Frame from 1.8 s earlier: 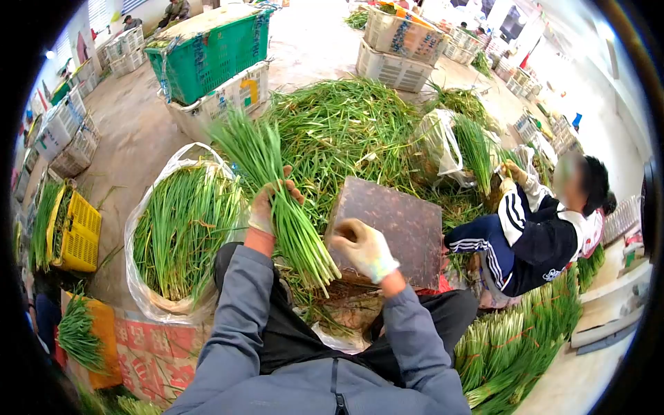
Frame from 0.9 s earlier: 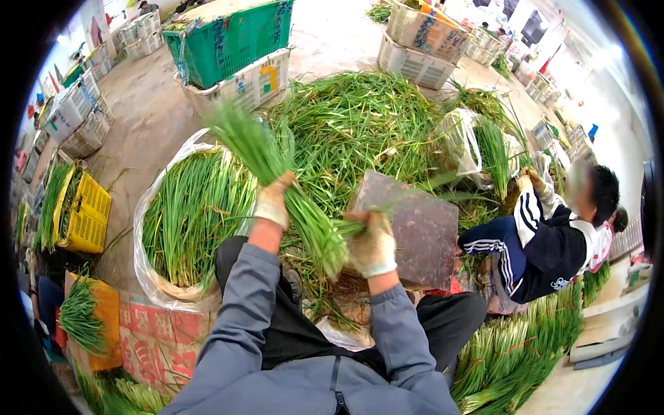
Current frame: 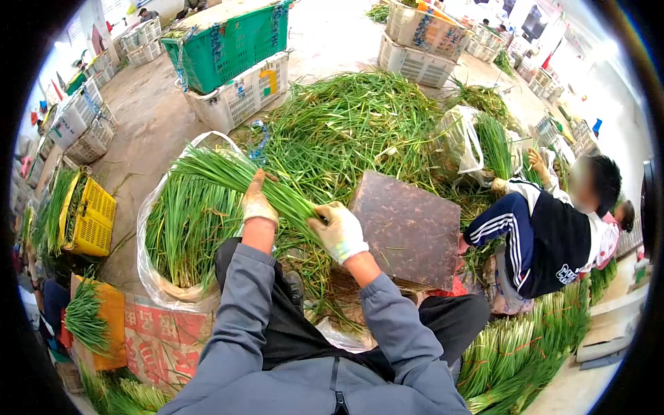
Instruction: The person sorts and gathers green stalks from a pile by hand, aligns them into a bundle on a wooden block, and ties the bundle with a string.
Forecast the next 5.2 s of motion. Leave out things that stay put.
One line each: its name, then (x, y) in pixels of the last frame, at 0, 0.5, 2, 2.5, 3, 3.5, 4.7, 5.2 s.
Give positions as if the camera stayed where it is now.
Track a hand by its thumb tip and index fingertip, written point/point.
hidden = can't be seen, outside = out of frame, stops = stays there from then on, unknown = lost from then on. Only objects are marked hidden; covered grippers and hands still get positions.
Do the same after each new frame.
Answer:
bunch of green stalks: (268, 193) (247, 187) (262, 195) (255, 192) (244, 189) (271, 201) (267, 202) (275, 198)
left hand: (258, 169)/(263, 174) (223, 170)/(235, 170) (241, 174)/(252, 175) (234, 173)/(247, 173) (217, 173)/(234, 171) (237, 171)/(249, 171) (247, 165)/(254, 158) (257, 169)/(261, 169)
right hand: (312, 221)/(318, 210) (364, 261)/(364, 254) (329, 223)/(329, 228) (344, 224)/(342, 229) (349, 273)/(352, 269) (336, 234)/(332, 225) (357, 248)/(358, 245) (324, 246)/(323, 240)

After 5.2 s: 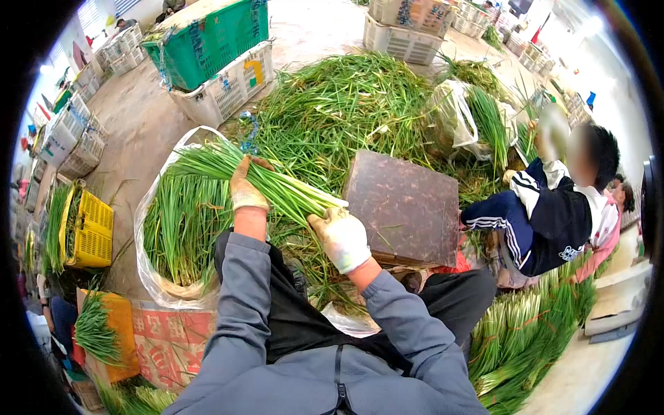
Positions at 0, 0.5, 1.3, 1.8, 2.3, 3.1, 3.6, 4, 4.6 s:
bunch of green stalks: (265, 184) (268, 187) (415, 224) (364, 174) (397, 215) (396, 220) (393, 214) (391, 211) (386, 214)
left hand: (245, 157)/(249, 156) (251, 156)/(255, 153) (378, 222)/(368, 209) (345, 198)/(340, 180) (370, 241)/(372, 253) (375, 247)/(384, 249) (388, 265)/(388, 261) (381, 258)/(386, 259) (368, 245)/(381, 246)
right hand: (318, 228)/(317, 222) (352, 262)/(363, 230) (383, 272)/(400, 253) (375, 235)/(394, 197) (375, 251)/(396, 243) (402, 255)/(404, 250) (401, 252)/(403, 251) (400, 249)/(406, 239) (395, 261)/(399, 259)

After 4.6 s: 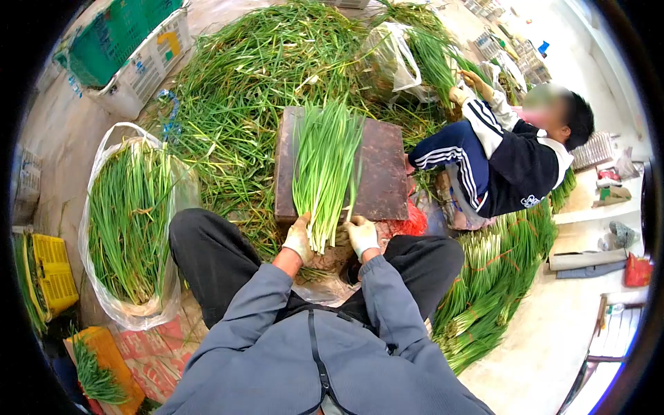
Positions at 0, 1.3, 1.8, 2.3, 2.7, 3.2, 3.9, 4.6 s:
bunch of green stalks: (325, 176) (325, 175) (323, 178) (322, 176) (315, 173) (322, 174) (313, 168) (318, 169)
right hand: (343, 224)/(346, 221) (312, 278)/(308, 265) (334, 217)/(337, 216) (337, 207)/(338, 204) (370, 221)/(365, 215) (325, 215)/(327, 216) (334, 205)/(342, 204) (324, 239)/(324, 229)

